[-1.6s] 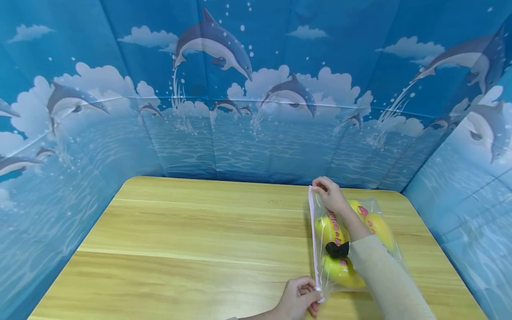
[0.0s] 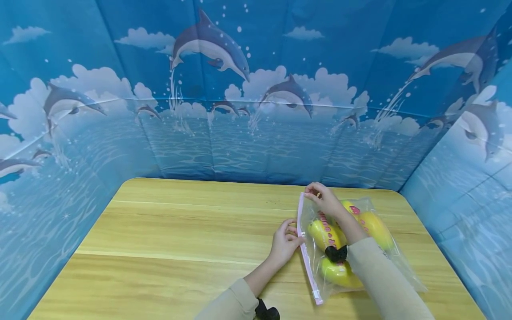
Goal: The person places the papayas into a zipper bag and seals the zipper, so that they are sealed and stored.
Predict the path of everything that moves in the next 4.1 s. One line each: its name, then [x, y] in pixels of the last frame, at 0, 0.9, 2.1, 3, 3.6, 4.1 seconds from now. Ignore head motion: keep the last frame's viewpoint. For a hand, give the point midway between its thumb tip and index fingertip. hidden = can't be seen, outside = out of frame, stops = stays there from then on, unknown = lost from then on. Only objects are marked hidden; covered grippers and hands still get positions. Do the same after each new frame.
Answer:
clear zipper bag of papayas: [350, 246] [352, 245] [349, 246] [296, 246] [266, 245] [263, 246]
left hand: [309, 230] [309, 230] [305, 230] [257, 223] [232, 223] [228, 224]
right hand: [313, 194] [391, 197] [387, 231] [340, 238] [313, 237] [309, 239]

